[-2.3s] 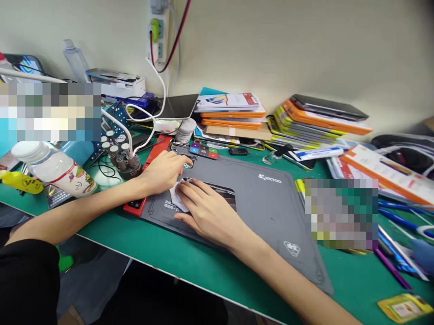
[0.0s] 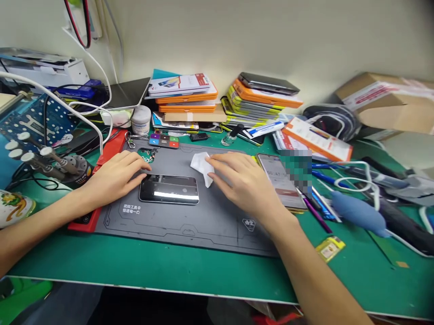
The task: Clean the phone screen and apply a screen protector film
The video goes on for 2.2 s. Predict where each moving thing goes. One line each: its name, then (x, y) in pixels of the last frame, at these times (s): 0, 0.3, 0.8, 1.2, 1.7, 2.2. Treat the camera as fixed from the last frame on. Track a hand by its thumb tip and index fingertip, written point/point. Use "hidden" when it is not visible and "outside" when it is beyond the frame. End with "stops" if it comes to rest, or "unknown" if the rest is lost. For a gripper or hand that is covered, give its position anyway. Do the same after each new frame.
left hand: (144, 175)/(147, 172) (149, 187)/(149, 184) (150, 196)/(160, 184) (150, 198)/(158, 186) (150, 205)/(156, 192) (150, 204)/(156, 191)
right hand: (211, 175)/(202, 163) (208, 182)/(199, 176) (200, 198)/(194, 191) (201, 200)/(194, 194) (201, 203)/(192, 198) (200, 203)/(190, 196)

